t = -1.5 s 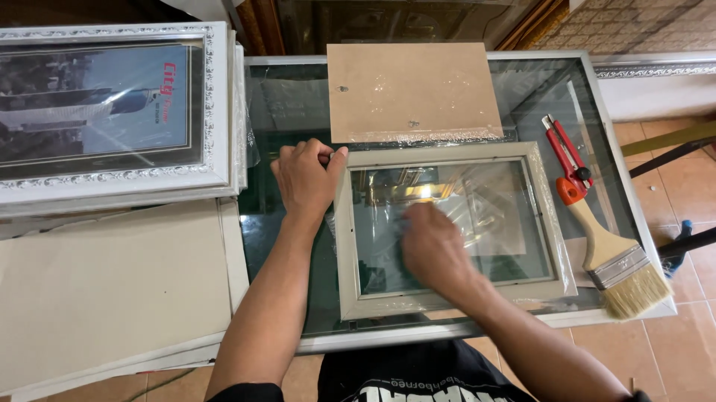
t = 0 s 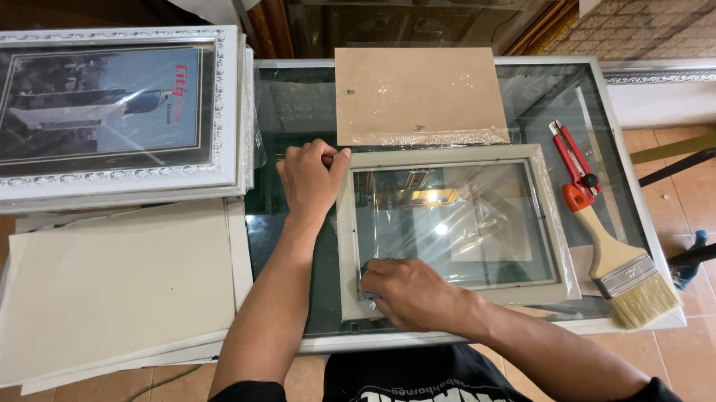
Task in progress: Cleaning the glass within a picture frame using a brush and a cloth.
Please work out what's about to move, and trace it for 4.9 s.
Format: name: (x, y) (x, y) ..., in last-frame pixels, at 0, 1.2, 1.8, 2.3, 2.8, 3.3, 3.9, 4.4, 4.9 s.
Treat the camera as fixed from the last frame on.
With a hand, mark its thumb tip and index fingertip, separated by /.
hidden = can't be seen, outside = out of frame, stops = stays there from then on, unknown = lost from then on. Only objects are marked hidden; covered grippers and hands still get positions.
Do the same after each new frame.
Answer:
small frayed blue cloth: (368, 287) (521, 172) (512, 275) (454, 256) (379, 266) (471, 219) (503, 190) (499, 184) (367, 184)
right hand: (385, 299)/(377, 294) (524, 180)/(524, 173) (513, 281)/(511, 275) (457, 269)/(452, 253) (386, 266)/(382, 261) (467, 228)/(476, 223) (505, 195)/(517, 193) (503, 191)/(511, 185) (374, 180)/(373, 178)

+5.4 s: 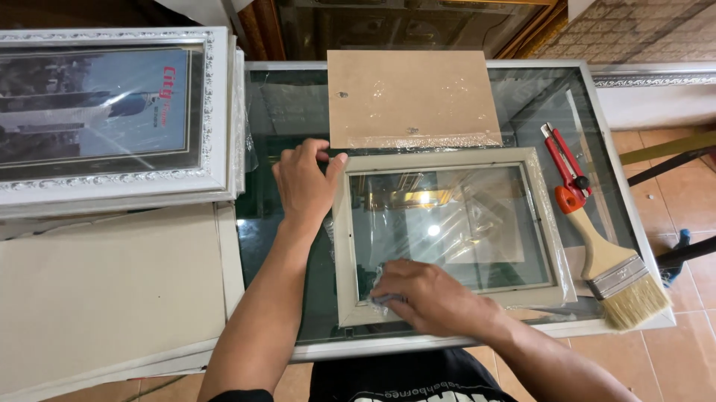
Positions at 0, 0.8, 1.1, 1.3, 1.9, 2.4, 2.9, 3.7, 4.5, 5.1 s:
small frayed blue cloth: (381, 293) (409, 183) (414, 189) (394, 182) (373, 182) (400, 179) (473, 169) (535, 213) (437, 274) (432, 203)
left hand: (341, 160)/(327, 148) (414, 198)/(395, 176) (408, 197)/(405, 203) (393, 184)/(389, 182) (382, 208)/(364, 178) (421, 203)/(401, 177) (486, 199)/(481, 183) (518, 235)/(519, 224) (403, 278)/(435, 284) (427, 203)/(444, 211)
right hand: (395, 303)/(380, 299) (408, 210)/(419, 199) (396, 211)/(399, 202) (402, 205)/(409, 192) (512, 158)/(520, 145) (507, 159)/(508, 148) (508, 157)/(509, 151) (534, 141)/(519, 145) (522, 146)/(514, 145) (431, 250)/(435, 202)

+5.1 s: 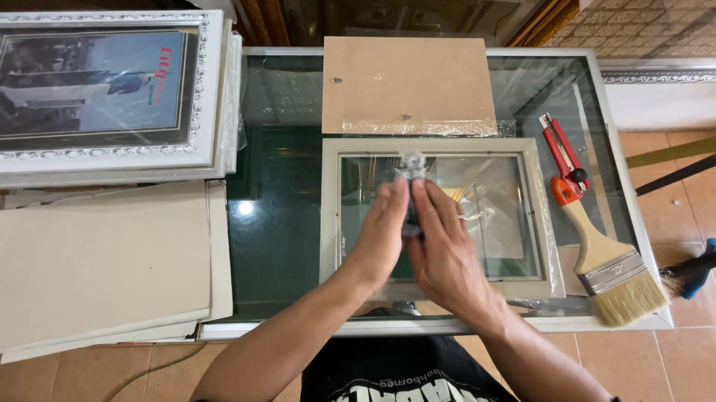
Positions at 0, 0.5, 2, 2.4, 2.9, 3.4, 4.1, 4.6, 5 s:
small frayed blue cloth: (411, 184) (485, 182) (424, 193) (452, 182) (477, 158) (480, 156) (477, 164) (404, 196) (489, 157)
left hand: (401, 183)/(424, 193) (336, 129)/(330, 126) (345, 132)/(341, 135) (345, 133)/(342, 135) (345, 134)/(343, 137) (346, 133)/(344, 138) (346, 134)/(342, 138) (343, 139)/(339, 139) (343, 136)/(336, 135)
right hand: (410, 231)/(414, 183) (496, 194)/(497, 188) (433, 209)/(424, 197) (457, 195)/(454, 188) (475, 173)/(468, 158) (488, 169)/(482, 160) (486, 183)/(487, 165) (417, 210)/(396, 198) (483, 176)/(479, 164)

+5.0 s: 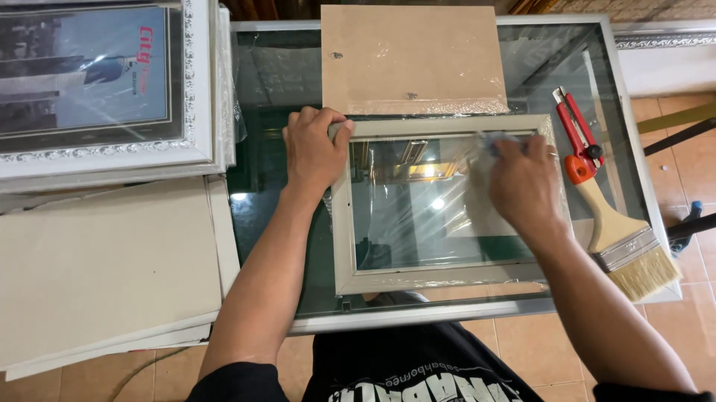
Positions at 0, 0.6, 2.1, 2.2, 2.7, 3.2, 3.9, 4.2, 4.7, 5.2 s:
small frayed blue cloth: (499, 143) (514, 154) (508, 181) (520, 180) (413, 156) (513, 205) (464, 205) (499, 219) (491, 222) (378, 206)
right hand: (493, 163)/(489, 150) (521, 158)/(520, 154) (512, 184)/(511, 178) (526, 187)/(524, 174) (427, 157)/(418, 152) (520, 212)/(516, 202) (466, 212)/(463, 205) (497, 230)/(497, 217) (490, 233)/(491, 221) (383, 207)/(380, 202)

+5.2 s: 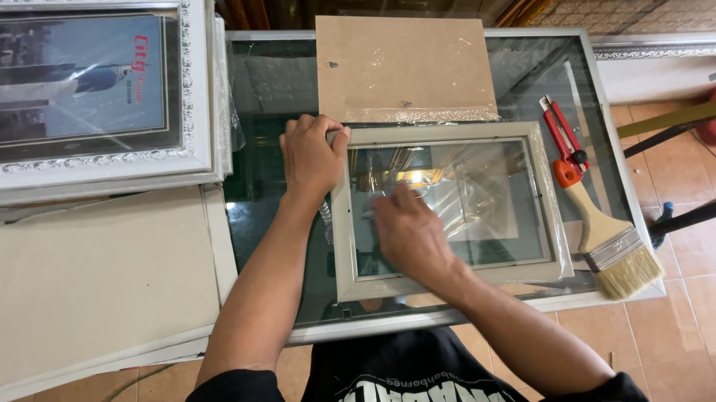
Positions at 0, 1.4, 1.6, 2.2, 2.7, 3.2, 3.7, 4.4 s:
small frayed blue cloth: (374, 211) (348, 160) (356, 196) (379, 159) (511, 177) (407, 259) (519, 235) (504, 201)
right hand: (379, 212)/(376, 207) (355, 154)/(352, 156) (364, 197)/(363, 201) (383, 160)/(381, 158) (519, 176)/(511, 171) (414, 255)/(401, 260) (532, 241)/(518, 233) (513, 209)/(507, 203)

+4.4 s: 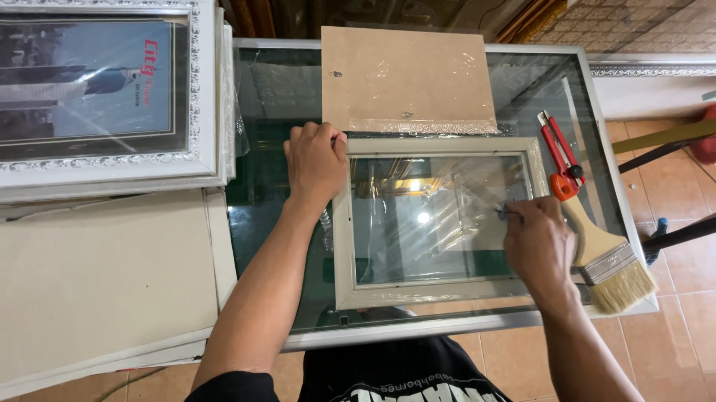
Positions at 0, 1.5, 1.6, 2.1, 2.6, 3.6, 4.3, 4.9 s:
small frayed blue cloth: (506, 211) (424, 180) (362, 182) (495, 157) (355, 168) (374, 171) (481, 183) (510, 179)
right hand: (514, 219)/(508, 213) (434, 192)/(423, 177) (374, 200)/(362, 185) (498, 173)/(497, 166) (369, 175)/(355, 166) (397, 175)/(374, 169) (494, 194)/(479, 181) (520, 187)/(519, 182)

